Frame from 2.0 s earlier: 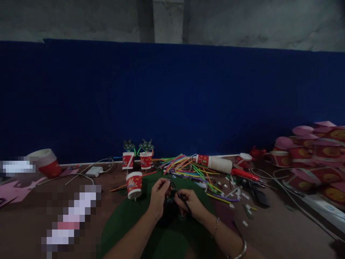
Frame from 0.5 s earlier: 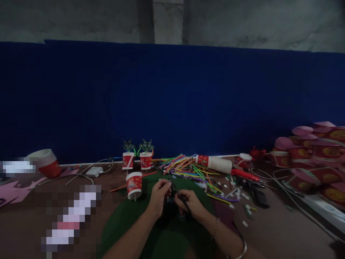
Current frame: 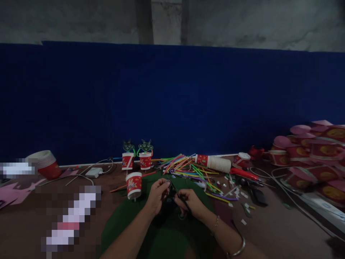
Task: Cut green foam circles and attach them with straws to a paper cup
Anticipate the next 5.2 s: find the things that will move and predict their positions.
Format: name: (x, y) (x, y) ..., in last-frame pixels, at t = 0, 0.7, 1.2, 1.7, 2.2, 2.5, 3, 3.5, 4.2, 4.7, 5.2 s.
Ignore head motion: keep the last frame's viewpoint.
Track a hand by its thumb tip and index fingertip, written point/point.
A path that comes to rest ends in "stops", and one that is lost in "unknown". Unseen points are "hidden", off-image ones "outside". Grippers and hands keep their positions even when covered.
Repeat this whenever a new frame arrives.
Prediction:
black scissors: (178, 196) (186, 190) (186, 188) (186, 189) (190, 187) (189, 185) (190, 187) (181, 196) stops
small green foam cutout: (170, 191) (175, 197) (167, 182) (165, 182) hidden hidden hidden hidden hidden hidden hidden
green foam circle with a drawn face: hidden hidden hidden hidden (172, 186) (175, 189) (174, 184) (168, 178) (170, 181) stops
left hand: (171, 183)/(168, 186) (178, 205)/(183, 204) (175, 204)/(176, 189) (174, 213)/(176, 195) (169, 183)/(168, 178) (173, 186)/(171, 180) (176, 187)/(174, 184) (170, 182)/(167, 184) (173, 184)/(171, 186) stops
right hand: (173, 202)/(178, 204) (182, 189)/(182, 187) (183, 188)/(182, 187) (182, 189)/(181, 187) (182, 186)/(184, 181) (180, 189)/(184, 183) (182, 187)/(185, 183) (173, 199)/(176, 200) stops

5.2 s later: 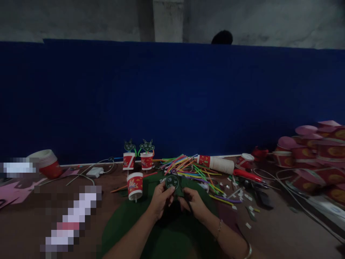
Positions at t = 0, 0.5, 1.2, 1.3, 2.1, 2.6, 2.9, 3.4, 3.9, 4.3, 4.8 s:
left hand: (176, 187)/(174, 188) (174, 186)/(173, 186) (174, 186)/(174, 189) (174, 186)/(174, 189) (171, 183)/(170, 190) (172, 184)/(171, 190) (171, 182)/(168, 190) (171, 183)/(170, 190) (170, 182)/(168, 189) stops

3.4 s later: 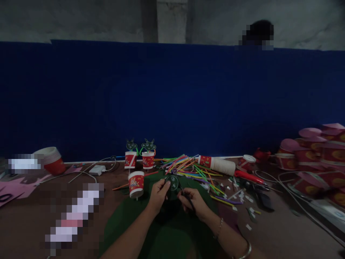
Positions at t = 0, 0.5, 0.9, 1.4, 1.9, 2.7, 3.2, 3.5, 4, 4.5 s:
black scissors: (183, 194) (183, 194) (183, 194) (183, 195) (183, 195) (191, 186) (185, 194) stops
green foam circle with a drawn face: (172, 183) (171, 183) (172, 183) (170, 184) (170, 185) (180, 184) (174, 179) stops
left hand: (172, 182)/(170, 189) (170, 181)/(169, 188) (171, 182)/(171, 188) (169, 181)/(169, 186) (169, 181)/(169, 185) (177, 185)/(177, 184) (176, 182)/(174, 192) stops
right hand: (177, 197)/(178, 199) (176, 198)/(178, 200) (176, 197)/(178, 200) (176, 199)/(179, 202) (175, 199)/(179, 203) (184, 185)/(187, 192) (178, 195)/(179, 194) (177, 196)/(179, 196) stops

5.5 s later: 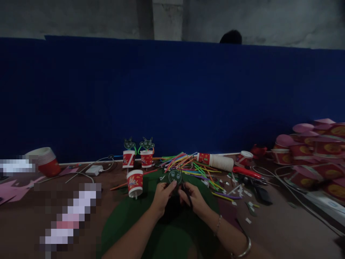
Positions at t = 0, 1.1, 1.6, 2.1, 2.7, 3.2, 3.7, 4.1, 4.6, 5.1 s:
left hand: (177, 181)/(176, 191) (175, 180)/(174, 191) (174, 180)/(173, 191) (173, 178)/(169, 191) (172, 179)/(168, 190) (172, 178)/(168, 189) (171, 178)/(168, 186) (171, 178)/(168, 186) (171, 178)/(169, 186) (174, 179)/(173, 184)

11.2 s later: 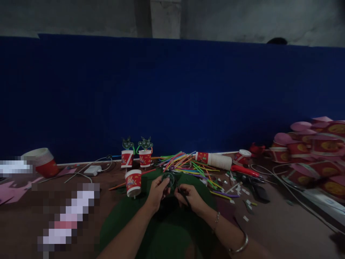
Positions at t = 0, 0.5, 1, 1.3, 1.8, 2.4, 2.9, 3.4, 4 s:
black scissors: (180, 191) (179, 191) (179, 190) (179, 190) (180, 190) (179, 191) (181, 188) (187, 184) (197, 182)
green foam circle with a drawn face: (168, 180) (168, 180) (169, 180) (169, 180) (169, 181) (167, 182) (168, 182) (171, 183) (170, 225)
left hand: (171, 178)/(169, 183) (170, 178)/(169, 184) (171, 178)/(169, 182) (171, 178)/(169, 183) (171, 178)/(169, 182) (170, 179)/(168, 183) (171, 181)/(169, 183) (170, 182)/(167, 186) (169, 196)/(172, 194)
right hand: (174, 195)/(177, 197) (174, 194)/(178, 197) (174, 194)/(177, 197) (174, 194)/(178, 197) (173, 195)/(176, 197) (173, 196)/(177, 198) (175, 191)/(176, 192) (181, 183)/(183, 186) (191, 175)/(193, 175)

